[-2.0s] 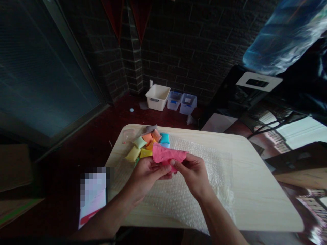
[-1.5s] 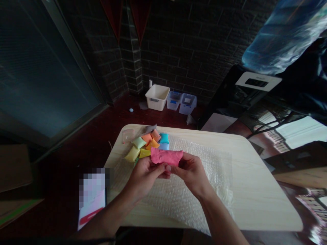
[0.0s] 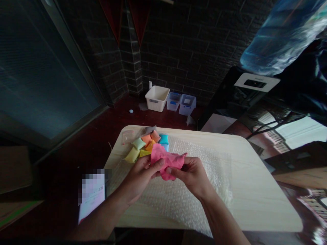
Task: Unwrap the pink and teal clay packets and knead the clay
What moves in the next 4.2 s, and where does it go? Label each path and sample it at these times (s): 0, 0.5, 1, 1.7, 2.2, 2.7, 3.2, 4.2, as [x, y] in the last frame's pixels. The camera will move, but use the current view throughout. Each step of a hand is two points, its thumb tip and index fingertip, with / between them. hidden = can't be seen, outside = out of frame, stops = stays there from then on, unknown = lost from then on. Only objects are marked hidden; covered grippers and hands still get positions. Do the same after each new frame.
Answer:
pink clay: [167, 161] [161, 154] [162, 155] [164, 160] [170, 160] [171, 163] [173, 165] [177, 161]
left hand: [165, 159]/[170, 157] [160, 153]/[163, 152] [160, 153]/[164, 150] [159, 153]/[165, 156] [169, 165]/[170, 158] [169, 166]/[171, 162] [172, 172]/[172, 168] [174, 171]/[175, 165]
right hand: [167, 173]/[168, 171] [167, 168]/[166, 166] [169, 165]/[170, 167] [172, 163]/[170, 164] [175, 161]/[175, 162] [177, 164]/[177, 162] [180, 158]/[178, 162] [180, 155]/[179, 165]

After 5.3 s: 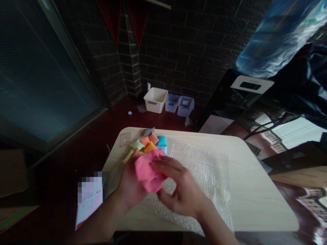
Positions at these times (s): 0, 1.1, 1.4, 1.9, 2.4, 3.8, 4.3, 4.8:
pink clay: [150, 171] [150, 186] [150, 179] [164, 157] [154, 172] [166, 189] [175, 178] [172, 167]
left hand: [144, 147]/[161, 154] [141, 156]/[156, 143] [134, 147]/[156, 136] [141, 148]/[160, 149] [140, 148]/[162, 150] [164, 163]/[164, 174] [165, 163]/[167, 162] [166, 168]/[166, 159]
right hand: [161, 191]/[152, 167] [161, 169]/[169, 145] [176, 154]/[170, 148] [182, 151]/[180, 155] [176, 165]/[171, 159] [169, 166]/[165, 173] [180, 159]/[179, 163] [177, 156]/[175, 159]

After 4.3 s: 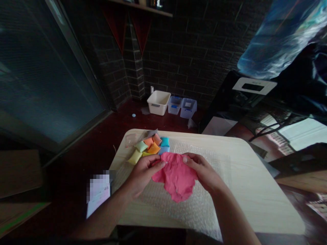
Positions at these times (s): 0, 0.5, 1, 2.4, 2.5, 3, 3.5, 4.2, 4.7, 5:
pink clay: [176, 176] [174, 166] [171, 164] [177, 165] [178, 173] [179, 182] [177, 190] [176, 243] [180, 219] [181, 220]
left hand: [168, 162]/[169, 161] [168, 166]/[168, 158] [152, 155]/[161, 149] [174, 174]/[173, 164] [172, 169]/[174, 169] [171, 177]/[172, 180] [165, 184]/[168, 177] [171, 209]/[175, 188] [179, 197]/[175, 185] [184, 197]/[178, 187]
right hand: [182, 158]/[181, 162] [178, 156]/[177, 158] [181, 159]/[178, 157] [180, 158]/[179, 161] [181, 164]/[181, 166] [182, 199]/[179, 180] [178, 203]/[176, 186] [172, 202]/[169, 187] [186, 202]/[181, 195] [186, 203]/[184, 196]

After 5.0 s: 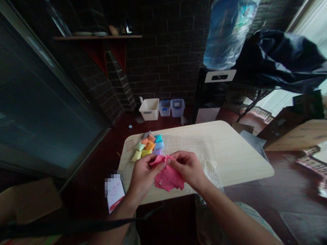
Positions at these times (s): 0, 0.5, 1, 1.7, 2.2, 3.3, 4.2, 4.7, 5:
left hand: [167, 161]/[164, 159] [172, 168]/[166, 157] [169, 169]/[165, 157] [168, 164]/[166, 165] [164, 163]/[163, 156] [162, 160]/[164, 159] [164, 167]/[162, 158] [166, 164]/[166, 161] [166, 162]/[166, 160]
right hand: [166, 161]/[168, 161] [169, 157]/[166, 153] [167, 157]/[168, 161] [164, 160]/[165, 163] [163, 165]/[164, 166] [166, 158]/[167, 162] [169, 160]/[169, 158] [165, 162]/[166, 163] [165, 160]/[164, 156]

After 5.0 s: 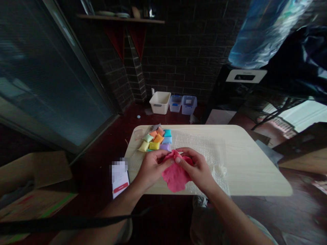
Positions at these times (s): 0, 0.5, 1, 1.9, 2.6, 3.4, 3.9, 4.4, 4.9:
pink clay: [176, 172] [172, 161] [168, 160] [170, 162] [168, 162] [170, 165] stops
left hand: [177, 160]/[176, 158] [173, 156]/[172, 156] [170, 149]/[169, 145] [169, 151]/[170, 152] [169, 150]/[169, 153] [171, 155]/[172, 158] [171, 154]/[169, 148] [172, 153]/[173, 154] [169, 152]/[167, 160]
right hand: [176, 158]/[175, 152] [173, 150]/[171, 152] [170, 150]/[168, 154] [169, 154]/[168, 150] [169, 154]/[170, 150] [169, 157]/[172, 156] [171, 154]/[169, 153] [173, 149]/[172, 148] [173, 148]/[170, 153]

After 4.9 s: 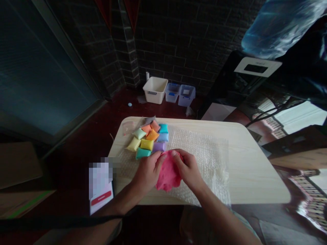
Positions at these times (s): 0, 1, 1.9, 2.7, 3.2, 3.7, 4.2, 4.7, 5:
pink clay: [169, 171] [172, 157] [166, 155] [161, 161] [162, 166] [166, 170] [161, 164] [162, 167] [163, 168]
left hand: [167, 156]/[164, 166] [179, 169]/[178, 169] [163, 154]/[165, 150] [161, 152]/[160, 151] [163, 156]/[163, 158] [160, 152]/[159, 164] [158, 151]/[159, 150] [165, 159]/[164, 156] [166, 162]/[165, 161]
right hand: [172, 152]/[167, 157] [181, 145]/[181, 148] [170, 160]/[176, 143] [168, 159]/[166, 165] [166, 156]/[164, 160] [169, 151]/[167, 162] [168, 155]/[167, 161] [167, 158]/[167, 160] [165, 161]/[167, 165]

